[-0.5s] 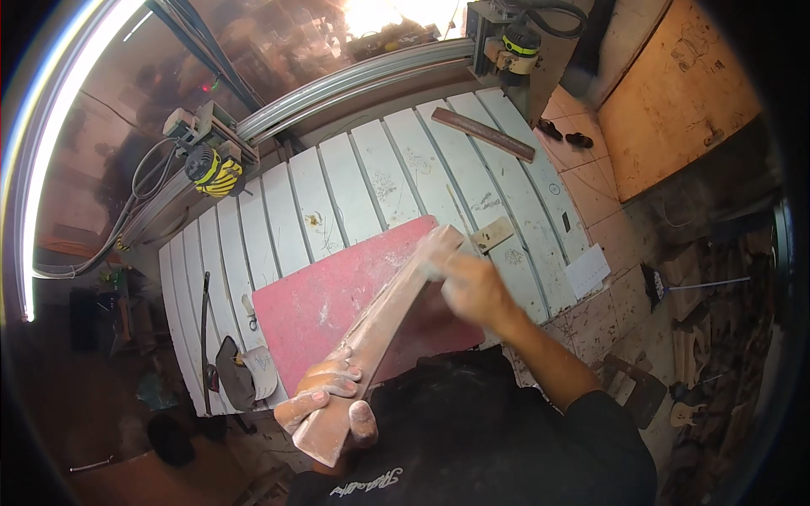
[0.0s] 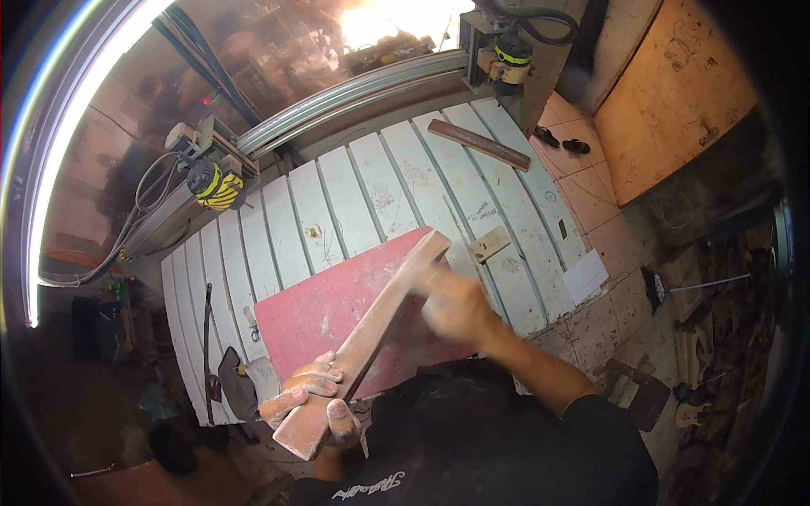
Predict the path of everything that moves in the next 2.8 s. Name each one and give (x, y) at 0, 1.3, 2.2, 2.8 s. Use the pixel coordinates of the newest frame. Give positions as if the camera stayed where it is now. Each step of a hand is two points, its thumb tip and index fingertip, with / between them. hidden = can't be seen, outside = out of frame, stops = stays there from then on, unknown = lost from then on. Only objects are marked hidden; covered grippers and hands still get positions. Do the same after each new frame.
shaped wooden guitar body: (364, 339) (366, 341) (342, 325) (337, 331)
small piece of sandpaper: (424, 277) (452, 266) (452, 273) hidden
left hand: (340, 403)/(296, 389) (344, 399)/(303, 383) (246, 384)/(248, 367) (264, 372)/(260, 369)
right hand: (435, 305)/(405, 286) (459, 280)/(443, 236) (448, 230)/(437, 247) (412, 256)/(412, 255)

